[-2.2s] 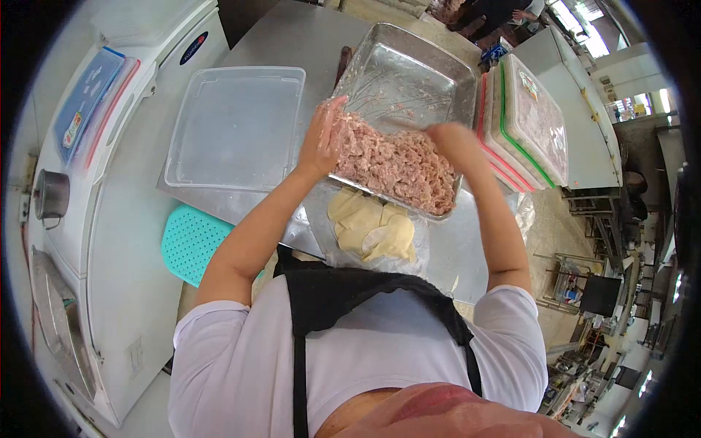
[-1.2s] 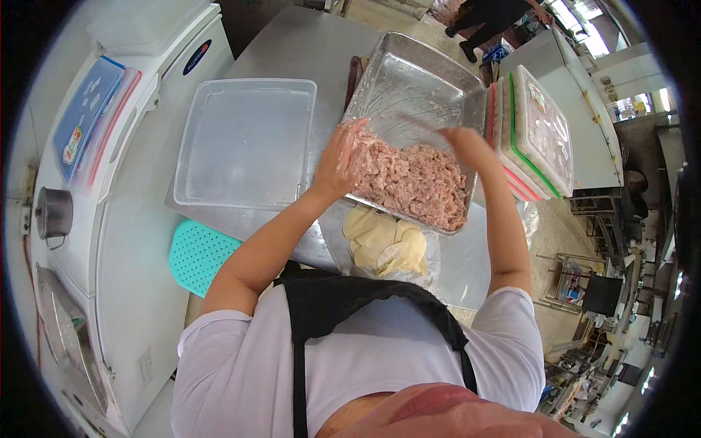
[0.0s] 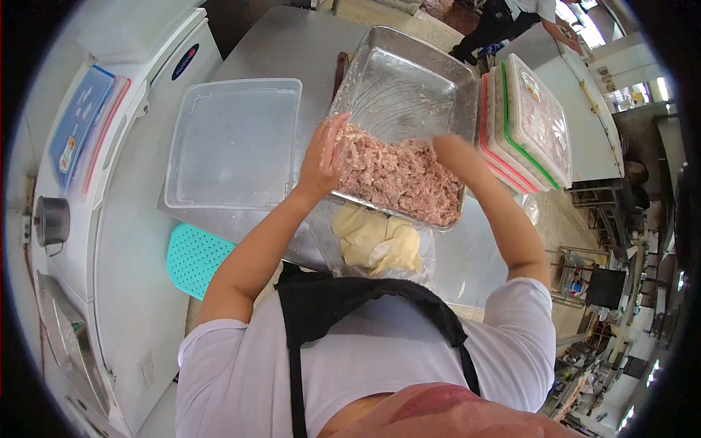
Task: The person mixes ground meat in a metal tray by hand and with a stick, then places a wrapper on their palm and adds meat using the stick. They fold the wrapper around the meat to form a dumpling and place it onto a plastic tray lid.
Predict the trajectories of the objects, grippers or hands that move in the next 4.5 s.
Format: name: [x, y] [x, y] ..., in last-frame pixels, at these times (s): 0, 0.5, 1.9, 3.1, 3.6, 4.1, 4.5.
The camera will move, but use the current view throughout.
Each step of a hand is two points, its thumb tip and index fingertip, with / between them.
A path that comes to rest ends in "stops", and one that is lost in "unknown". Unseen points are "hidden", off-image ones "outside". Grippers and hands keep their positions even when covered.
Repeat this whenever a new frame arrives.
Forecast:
wooden stick: [435, 143] [453, 159] [473, 200] [422, 155] [471, 163] [460, 196] [453, 192]
right hand: [439, 145]/[439, 148] [470, 160]/[473, 164] [492, 201]/[506, 202] [412, 160]/[426, 162] [489, 159]/[503, 160] [460, 203]/[470, 201] [450, 198]/[454, 192]

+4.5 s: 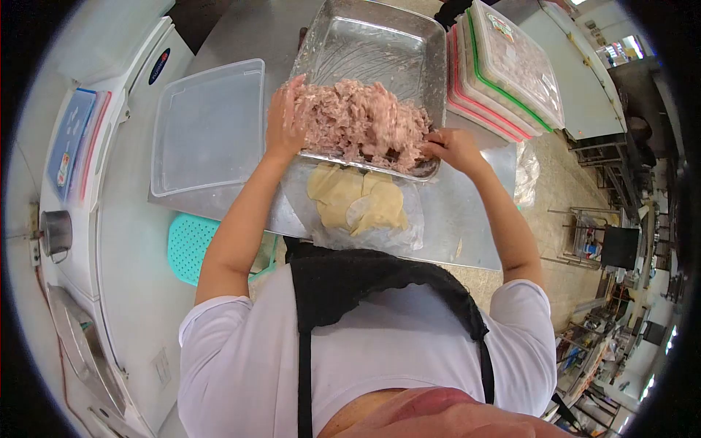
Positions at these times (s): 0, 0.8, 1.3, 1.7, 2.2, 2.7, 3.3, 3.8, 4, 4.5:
wooden stick: [427, 138] [431, 93] [428, 95] [425, 96] [420, 99] [433, 122] [402, 123] [385, 78] [410, 73] [390, 126]
pile of ground meat: [360, 124] [357, 121] [344, 116] [342, 113] [346, 115] [365, 121] [366, 120] [367, 119] [375, 120] [353, 112]
left hand: [308, 98]/[302, 74] [292, 90]/[290, 72] [279, 94]/[283, 73] [294, 98]/[294, 73] [307, 102]/[306, 77] [316, 102]/[313, 79] [317, 102]/[309, 79] [334, 109]/[317, 83] [359, 103]/[342, 68] [335, 81]/[322, 70]
right hand: [424, 144]/[428, 139] [447, 87]/[458, 91] [349, 148]/[354, 147] [354, 108]/[368, 113] [437, 96]/[459, 97] [440, 125]/[450, 125] [404, 126]/[407, 125] [402, 80]/[408, 84] [435, 72]/[440, 77] [401, 120]/[404, 123]

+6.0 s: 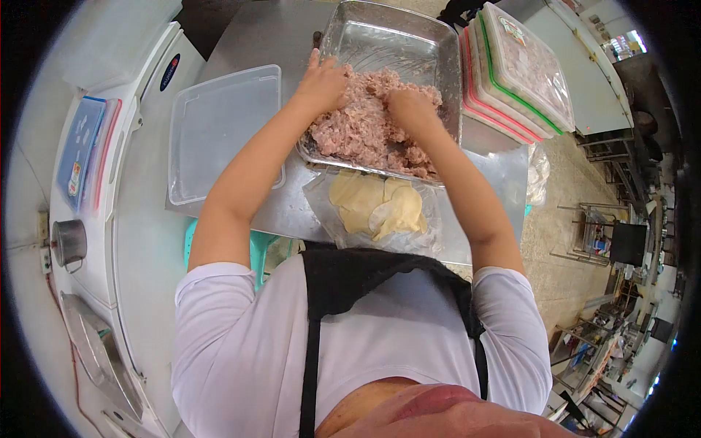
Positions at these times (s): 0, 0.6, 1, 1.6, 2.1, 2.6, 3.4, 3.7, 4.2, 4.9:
wooden stick: hidden [419, 161] [420, 155] [420, 147] [440, 104] [419, 95] hidden hidden hidden hidden
pile of ground meat: [373, 123] [372, 120] [377, 124] [379, 123] [381, 122] [375, 118] [379, 123] [380, 123] [386, 126] [393, 126]
left hand: [340, 84]/[344, 77] [339, 79]/[349, 69] [373, 89]/[375, 81] [346, 114]/[347, 98] [343, 115]/[342, 95] [341, 112]/[338, 93] [346, 88]/[349, 75] [343, 86]/[344, 75] [345, 90]/[339, 82] [359, 115]/[366, 107]
right hand: [395, 99]/[395, 101] [431, 153]/[432, 155] [412, 140]/[416, 142] [434, 143]/[438, 143] [455, 108]/[460, 112] [439, 94]/[440, 95] [416, 151]/[419, 154] [423, 165]/[422, 167] [423, 175]/[423, 175] [428, 176]/[427, 177]

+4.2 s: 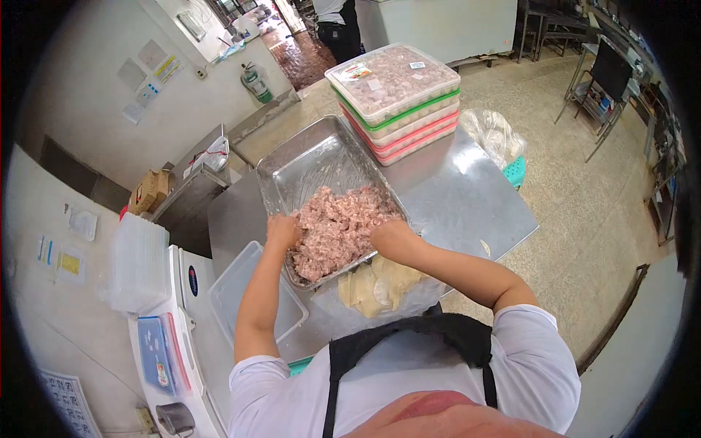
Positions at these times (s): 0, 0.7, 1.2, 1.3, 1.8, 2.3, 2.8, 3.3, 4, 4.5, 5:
wooden stick: hidden hidden hidden hidden [335, 209] [341, 222] [346, 232] [351, 226] [345, 238] [340, 246] [322, 221]
pile of ground meat: [337, 230] [337, 228] [335, 230] [337, 230] [332, 235] [333, 234] [334, 229] [332, 231] [323, 233] [329, 234] [329, 238]
left hand: [299, 227]/[293, 224] [314, 238]/[315, 229] [312, 212]/[309, 198] [299, 225]/[296, 218] [303, 229]/[295, 221] [302, 228]/[297, 220] [309, 227]/[303, 218] [310, 234]/[312, 226] [296, 229]/[290, 220] [312, 236]/[306, 224] [322, 242]/[315, 229]
right hand: [382, 241]/[383, 241] [384, 238]/[386, 239] [384, 238]/[386, 241] [384, 238]/[386, 241] [349, 197]/[354, 198] [322, 226]/[324, 226] [353, 238]/[356, 238] [363, 219]/[366, 217] [334, 241]/[338, 240] [348, 240]/[353, 240] [332, 209]/[336, 209]

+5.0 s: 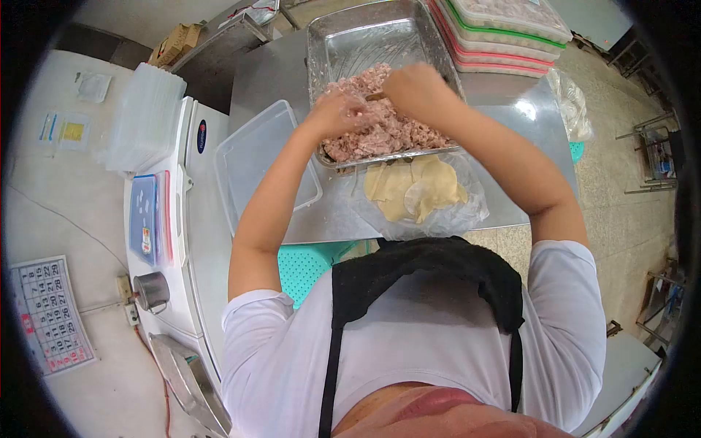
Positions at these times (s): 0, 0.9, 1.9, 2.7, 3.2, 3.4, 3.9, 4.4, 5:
wooden stick: [381, 95] [437, 119] [441, 123] [382, 134] [427, 96] [456, 96] [420, 78] [440, 104] [400, 108]
pile of ground meat: [380, 118] [390, 112] [387, 116] [373, 113] [384, 117] [384, 116] [395, 115] [391, 115] [373, 116]
left hand: [368, 120]/[364, 104] [389, 121]/[390, 108] [364, 127]/[365, 118] [347, 122]/[344, 112] [355, 104]/[363, 91] [365, 104]/[371, 89] [381, 96]/[384, 85] [369, 101]/[367, 94] [335, 97]/[336, 95]
right hand: [399, 86]/[402, 88] [447, 125]/[448, 125] [470, 125]/[472, 126] [404, 122]/[407, 123] [453, 88]/[461, 88] [468, 86]/[479, 84] [440, 68]/[447, 69] [455, 100]/[457, 102] [409, 108]/[413, 110]

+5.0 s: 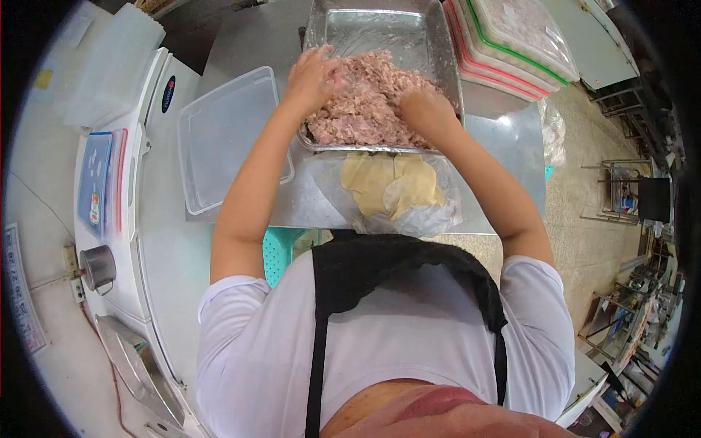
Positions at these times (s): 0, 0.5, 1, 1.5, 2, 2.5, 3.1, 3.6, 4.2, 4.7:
wooden stick: [399, 101] [386, 111] [374, 84] [386, 60] [360, 43] [364, 56] [393, 59] [394, 78] [422, 56] [411, 106]
left hand: [334, 74]/[335, 72] [332, 81]/[329, 74] [316, 90]/[320, 82] [330, 92]/[319, 95] [319, 93]/[318, 75] [315, 90]/[305, 67] [320, 88]/[310, 66] [313, 85]/[305, 65] [315, 88]/[305, 67] [325, 91]/[314, 65]
right hand: [408, 103]/[412, 106] [408, 109]/[413, 111] [392, 89]/[394, 89] [403, 55]/[408, 58] [375, 34]/[383, 34] [379, 51]/[387, 51] [419, 52]/[421, 54] [403, 69]/[406, 70] [426, 46]/[439, 49] [428, 103]/[432, 106]

